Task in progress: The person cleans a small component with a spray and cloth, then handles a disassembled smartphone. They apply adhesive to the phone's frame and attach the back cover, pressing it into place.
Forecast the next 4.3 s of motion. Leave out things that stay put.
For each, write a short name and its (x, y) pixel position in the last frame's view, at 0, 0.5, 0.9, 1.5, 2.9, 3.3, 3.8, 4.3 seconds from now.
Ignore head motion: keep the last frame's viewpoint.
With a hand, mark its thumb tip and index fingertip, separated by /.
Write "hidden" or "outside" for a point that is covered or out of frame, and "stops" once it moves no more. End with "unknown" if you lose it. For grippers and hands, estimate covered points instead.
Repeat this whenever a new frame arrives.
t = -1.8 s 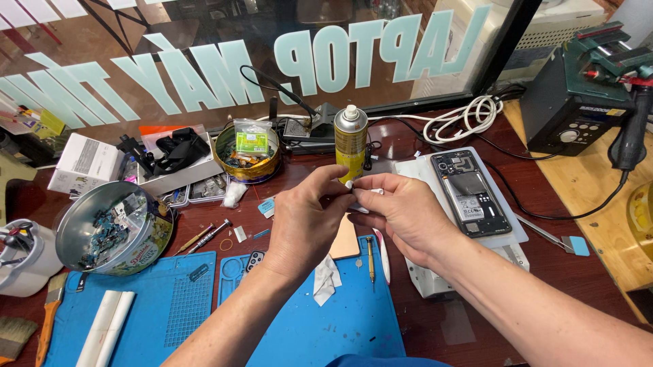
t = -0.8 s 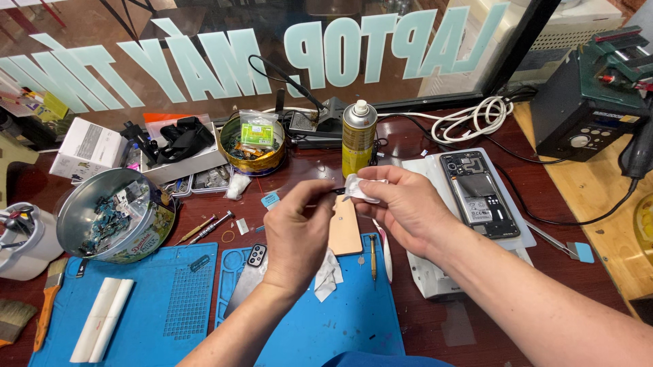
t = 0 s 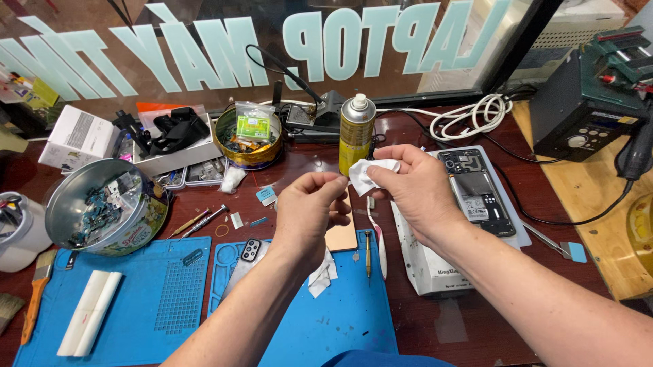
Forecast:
small thin metal plate: (348, 182) (347, 168) (346, 155) (341, 163) (315, 144) (327, 149) (364, 152) hidden
small white cleaning wipe: (369, 173) (376, 158) (363, 156) (356, 156) (362, 97) (363, 95) (377, 159) (379, 168)
left hand: (339, 187)/(340, 188) (360, 160)/(359, 160) (345, 159)/(347, 161) (339, 163)/(342, 156) (310, 148)/(308, 140) (322, 153)/(315, 143) (360, 159)/(366, 146) (370, 157)/(373, 154)
right hand: (371, 168)/(373, 155) (365, 156)/(366, 146) (354, 164)/(354, 153) (360, 156)/(359, 139) (366, 94)/(363, 89) (365, 85)/(360, 81) (369, 153)/(363, 150) (379, 159)/(374, 157)

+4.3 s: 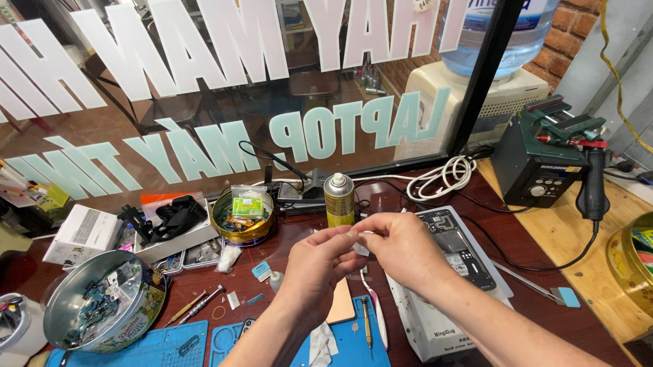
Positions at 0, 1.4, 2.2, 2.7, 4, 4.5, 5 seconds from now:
small thin metal plate: hidden hidden hidden (354, 230) (325, 233) (325, 232) (340, 228)
small white cleaning wipe: (362, 245) (358, 231) (357, 229) (357, 228) (339, 183) (341, 190) (353, 234)
left hand: (352, 236)/(355, 232) (349, 219)/(359, 223) (346, 218)/(357, 225) (352, 235)/(357, 227) (320, 235)/(316, 229) (319, 233)/(316, 226) (337, 235)/(338, 221)
right hand: (360, 236)/(356, 235) (360, 220)/(360, 229) (358, 220)/(361, 230) (360, 229)/(357, 240) (341, 180)/(342, 178) (336, 185)/(336, 182) (348, 228)/(345, 226)

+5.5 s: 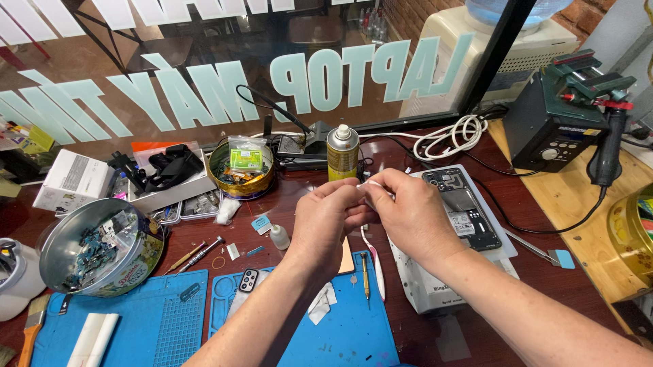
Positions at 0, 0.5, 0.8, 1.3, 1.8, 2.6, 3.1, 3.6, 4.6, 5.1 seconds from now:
small thin metal plate: hidden hidden hidden hidden hidden hidden (365, 184) (360, 184) (350, 184) (353, 176)
small white cleaning wipe: (369, 186) (373, 180) (369, 188) (371, 185) (372, 193) (374, 192) (372, 186) (368, 188) (357, 188) (385, 177)
left hand: (358, 190)/(362, 182) (353, 158)/(364, 168) (351, 156)/(365, 172) (343, 157)/(363, 174) (356, 171)/(364, 183) (361, 172)/(367, 180) (361, 170)/(365, 177) (361, 187)/(354, 173) (352, 191)/(338, 175) (344, 182)/(332, 163)
right hand: (367, 184)/(368, 188) (368, 178)/(370, 179) (368, 170)/(372, 178) (368, 185)/(365, 184) (365, 194)/(368, 193) (370, 193)/(374, 197) (370, 187)/(371, 192) (370, 180)/(377, 192) (367, 184)/(363, 176) (389, 177)/(389, 170)

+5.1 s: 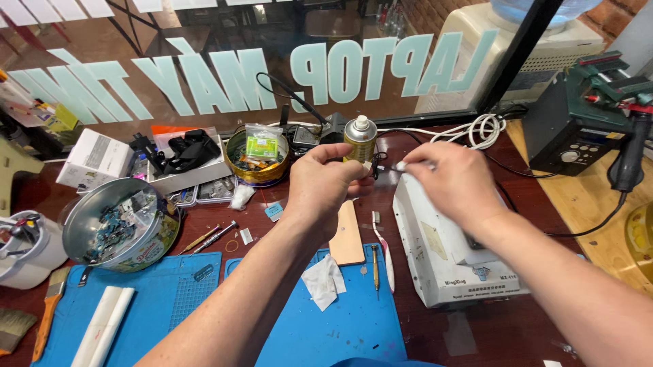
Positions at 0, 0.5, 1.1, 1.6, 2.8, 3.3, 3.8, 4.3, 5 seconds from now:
small thin metal plate: (367, 165) (336, 183) (305, 205) (313, 188) (376, 209) (387, 221) (368, 220) hidden hidden
small white cleaning wipe: (401, 166) (419, 164) hidden hidden (371, 221) stops
crumpled white-grey cloth: (323, 280) (323, 280) (323, 280) (323, 280) (323, 280) (323, 280) (323, 280) (330, 271) (280, 244)
left hand: (359, 171)/(347, 152) (331, 186)/(323, 176) (305, 208)/(296, 191) (298, 192)/(297, 179) (290, 252)/(289, 252) (277, 271)/(278, 272) (218, 265)/(227, 271) (333, 284)/(323, 279) (276, 241)/(274, 244)
right hand: (405, 167)/(405, 160) (421, 183)/(426, 174) (338, 207)/(336, 205) (313, 186)/(314, 189) (381, 211)/(380, 206) (391, 221)/(388, 216) (372, 224)/(369, 222) (383, 228)/(380, 224) (391, 227)/(388, 222)

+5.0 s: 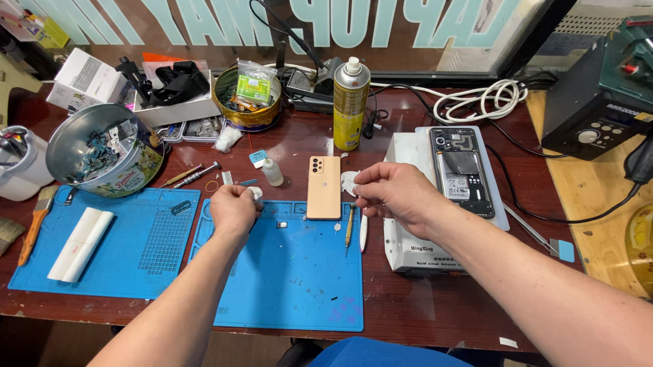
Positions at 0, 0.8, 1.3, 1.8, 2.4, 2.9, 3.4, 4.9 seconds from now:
small thin metal plate: hidden hidden (326, 117) (336, 104) (341, 109) (344, 114) (345, 119) (353, 137)
small black and silver phone component: (282, 224) (277, 222) (305, 132) (298, 118) (310, 127) (319, 125) (326, 131) (341, 140)
left hand: (250, 192)/(250, 194) (276, 226)/(271, 226) (303, 139)/(299, 133) (287, 125)/(283, 123) (299, 133)/(289, 131) (310, 132)/(315, 123) (313, 134)/(320, 124) (332, 142)/(336, 136)
right hand: (358, 189)/(357, 185) (361, 176)/(359, 175) (334, 116)/(332, 115) (347, 106)/(345, 100) (352, 110)/(350, 104) (357, 116)/(352, 110) (355, 120)/(351, 115) (358, 136)/(353, 132)

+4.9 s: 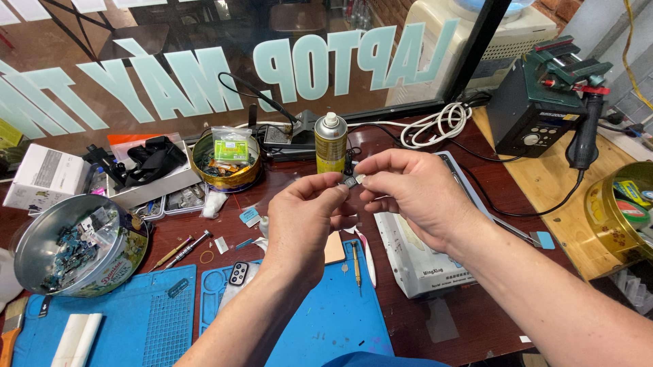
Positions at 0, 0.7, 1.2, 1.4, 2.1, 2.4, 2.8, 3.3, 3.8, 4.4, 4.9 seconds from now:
small thin metal plate: (360, 178) (366, 176) (373, 175) (376, 172) (373, 166) (371, 175) (356, 173) (362, 173) (360, 179) (363, 174) (364, 173)
right hand: (366, 177)/(358, 173) (374, 175)/(372, 166) (381, 173)/(368, 165) (383, 170)/(376, 167) (383, 168)/(377, 167) (375, 177)/(372, 171) (362, 170)/(355, 167) (368, 172)/(363, 168) (369, 175)/(362, 170) (373, 171)/(367, 168) (374, 168)/(368, 164)

